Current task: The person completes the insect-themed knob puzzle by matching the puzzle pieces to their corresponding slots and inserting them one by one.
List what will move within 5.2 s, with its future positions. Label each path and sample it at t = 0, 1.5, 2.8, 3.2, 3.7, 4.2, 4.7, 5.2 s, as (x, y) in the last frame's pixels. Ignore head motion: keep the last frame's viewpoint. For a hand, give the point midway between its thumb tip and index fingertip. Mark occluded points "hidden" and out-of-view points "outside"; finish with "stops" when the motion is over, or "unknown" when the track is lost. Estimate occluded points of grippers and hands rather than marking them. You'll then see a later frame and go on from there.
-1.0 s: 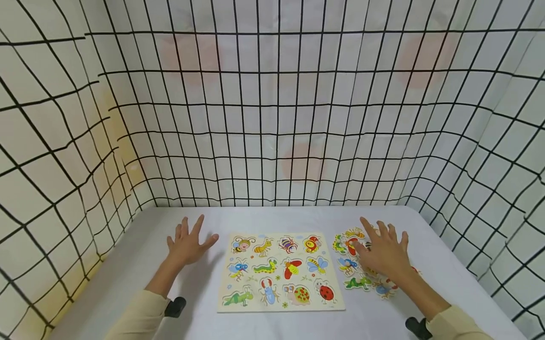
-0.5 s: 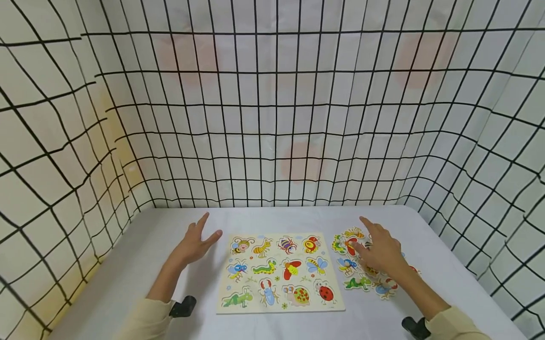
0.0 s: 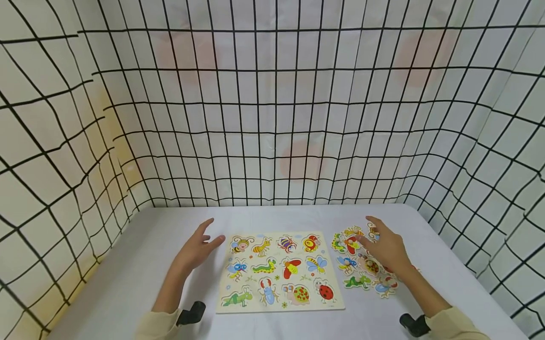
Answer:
left hand: (222, 228) (229, 255) stops
right hand: (366, 227) (388, 218) (383, 227) (380, 229) (380, 231) (379, 231) (381, 231) (377, 230)

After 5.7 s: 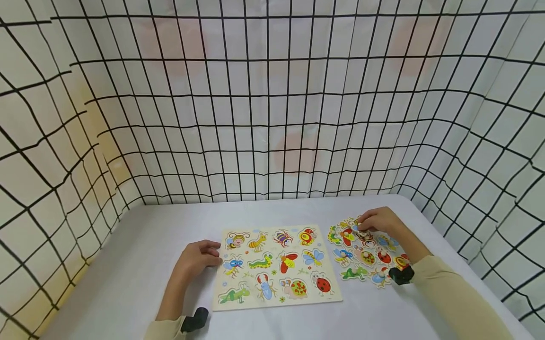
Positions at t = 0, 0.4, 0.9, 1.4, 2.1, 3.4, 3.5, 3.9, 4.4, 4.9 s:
bee puzzle piece: (359, 227) (348, 227) (337, 228) (323, 231) (302, 237) (265, 237) (261, 238) (250, 237) (242, 237) (238, 238)
right hand: (361, 224) (352, 224) (342, 225) (327, 228) (306, 235) (269, 236) (265, 236) (254, 236) (247, 235) (244, 235)

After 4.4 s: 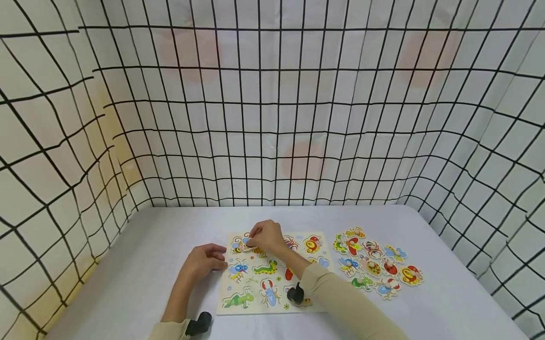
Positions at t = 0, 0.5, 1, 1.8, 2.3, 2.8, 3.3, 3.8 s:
right hand: (253, 240) (250, 240) (248, 240) (244, 241) stops

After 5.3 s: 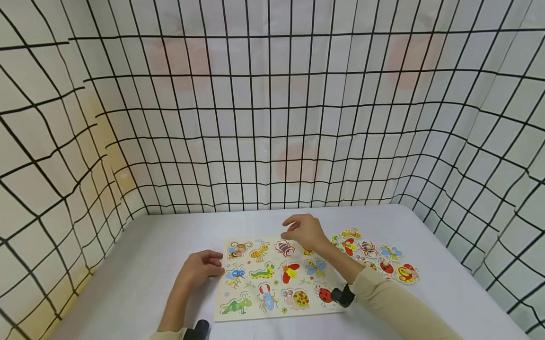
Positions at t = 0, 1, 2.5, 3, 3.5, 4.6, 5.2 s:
yellow ant puzzle piece: (351, 233) (351, 233) (351, 233) (349, 233) (347, 234) (344, 230) (341, 227)
right hand: (286, 230) (337, 218) (358, 226) (354, 231) (354, 233) (353, 229) (346, 227)

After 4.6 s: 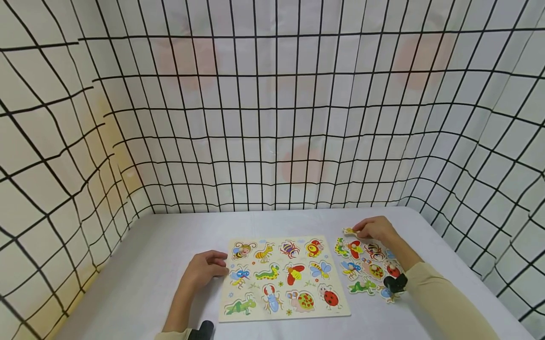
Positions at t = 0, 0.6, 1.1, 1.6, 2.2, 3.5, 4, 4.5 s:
yellow ant puzzle piece: (350, 232) (347, 229) (342, 230) (334, 237) (315, 241) (281, 245) (272, 246) (266, 251)
right hand: (359, 232) (352, 229) (344, 230) (334, 234) (315, 237) (282, 241) (272, 242) (266, 247)

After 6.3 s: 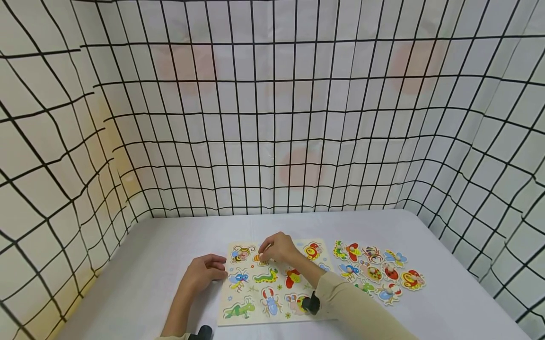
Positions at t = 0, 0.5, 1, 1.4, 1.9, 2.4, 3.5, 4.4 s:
right hand: (264, 255) (264, 255) (278, 244) (294, 237) (315, 236) (339, 237) (376, 245) (376, 250)

